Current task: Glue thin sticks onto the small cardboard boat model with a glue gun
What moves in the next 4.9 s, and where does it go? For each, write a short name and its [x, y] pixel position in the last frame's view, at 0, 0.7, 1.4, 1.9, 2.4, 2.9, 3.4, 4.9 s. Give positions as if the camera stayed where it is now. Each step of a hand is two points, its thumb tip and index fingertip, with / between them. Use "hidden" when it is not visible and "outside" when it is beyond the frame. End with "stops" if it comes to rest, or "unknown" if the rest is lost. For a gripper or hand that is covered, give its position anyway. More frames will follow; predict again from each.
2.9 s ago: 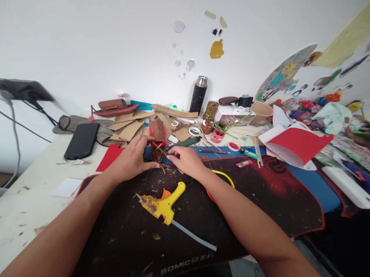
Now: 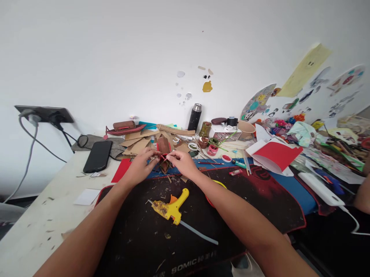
right hand: [167, 156]/[166, 159] [166, 156]/[166, 159] [167, 155]/[166, 159] [167, 156]/[167, 159] [166, 155]/[166, 159] [169, 155]/[167, 159] [173, 161]/[172, 162] [171, 167]/[170, 165]

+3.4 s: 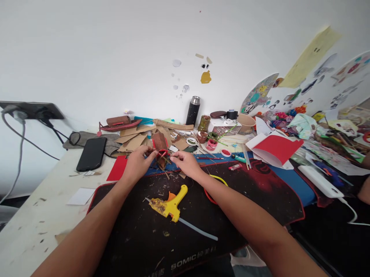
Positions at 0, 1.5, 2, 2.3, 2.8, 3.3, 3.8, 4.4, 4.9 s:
yellow hot glue gun: [169, 205] [169, 205] [169, 205] [169, 205] [169, 206] [168, 206] [163, 206] [186, 170] [189, 163]
left hand: [157, 151]/[155, 154] [161, 155]/[157, 153] [162, 159]/[156, 153] stops
right hand: [171, 157]/[170, 159] [169, 163]/[168, 162] [173, 158]/[170, 158] [172, 159]/[169, 160] [176, 215]/[169, 195] [178, 206]/[169, 198] [176, 209]/[166, 200] [186, 175]/[182, 184] [189, 162]/[186, 172]

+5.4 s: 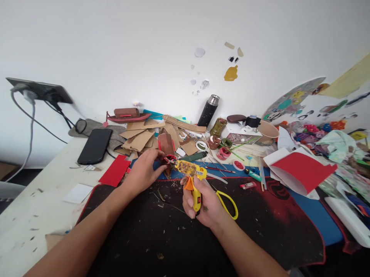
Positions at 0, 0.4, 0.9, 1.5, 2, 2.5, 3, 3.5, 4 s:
left hand: [164, 164]/[163, 159] [164, 164]/[164, 158] [165, 164]/[163, 159] [165, 164]/[163, 158] [165, 164]/[163, 159] [165, 165]/[162, 159] [165, 162]/[162, 158] [162, 160]/[161, 158] [159, 156]/[160, 156]
right hand: [195, 175]/[182, 186] [191, 180]/[187, 203] [191, 176]/[192, 199] [185, 178]/[190, 204] [186, 178]/[191, 204] [185, 178]/[190, 201] stops

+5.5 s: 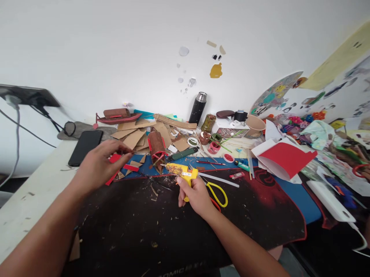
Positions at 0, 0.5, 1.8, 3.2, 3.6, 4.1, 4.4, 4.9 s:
yellow hot glue gun: [184, 173] [193, 174] [188, 174] [184, 176] [191, 179] [197, 184] stops
left hand: [132, 153]/[130, 154] [96, 178]/[88, 188] [156, 161]/[153, 153] [156, 160]/[155, 154] [147, 161]/[144, 152] [155, 164]/[153, 155] stops
right hand: [176, 177]/[181, 198] [187, 173]/[184, 185] [183, 176]/[185, 199] [178, 180]/[180, 200] [184, 179]/[183, 195] [193, 182]/[187, 185] [193, 180]/[187, 186] [192, 179]/[187, 188]

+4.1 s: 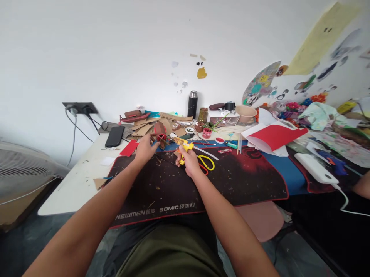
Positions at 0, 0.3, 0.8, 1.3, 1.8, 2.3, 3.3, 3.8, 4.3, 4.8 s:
yellow hot glue gun: [184, 146] [184, 146] [184, 146] [184, 146] [184, 146] [184, 146] [178, 149] [152, 159] [145, 170] [145, 170]
left hand: [159, 142]/[157, 136] [160, 142]/[158, 135] [160, 143]/[159, 136] [161, 141]/[159, 136] [163, 141]/[159, 136] [162, 137]/[158, 137] [156, 133]/[152, 131] [130, 128]/[128, 126] [156, 142]/[155, 136] [160, 141]/[158, 136]
right hand: [180, 144]/[180, 152] [180, 144]/[180, 153] [180, 144]/[180, 154] [180, 144]/[180, 155] [180, 144]/[180, 153] [180, 144]/[178, 152] [171, 150]/[174, 161] [150, 163]/[155, 159] [157, 154]/[157, 155] [167, 136]/[167, 138]

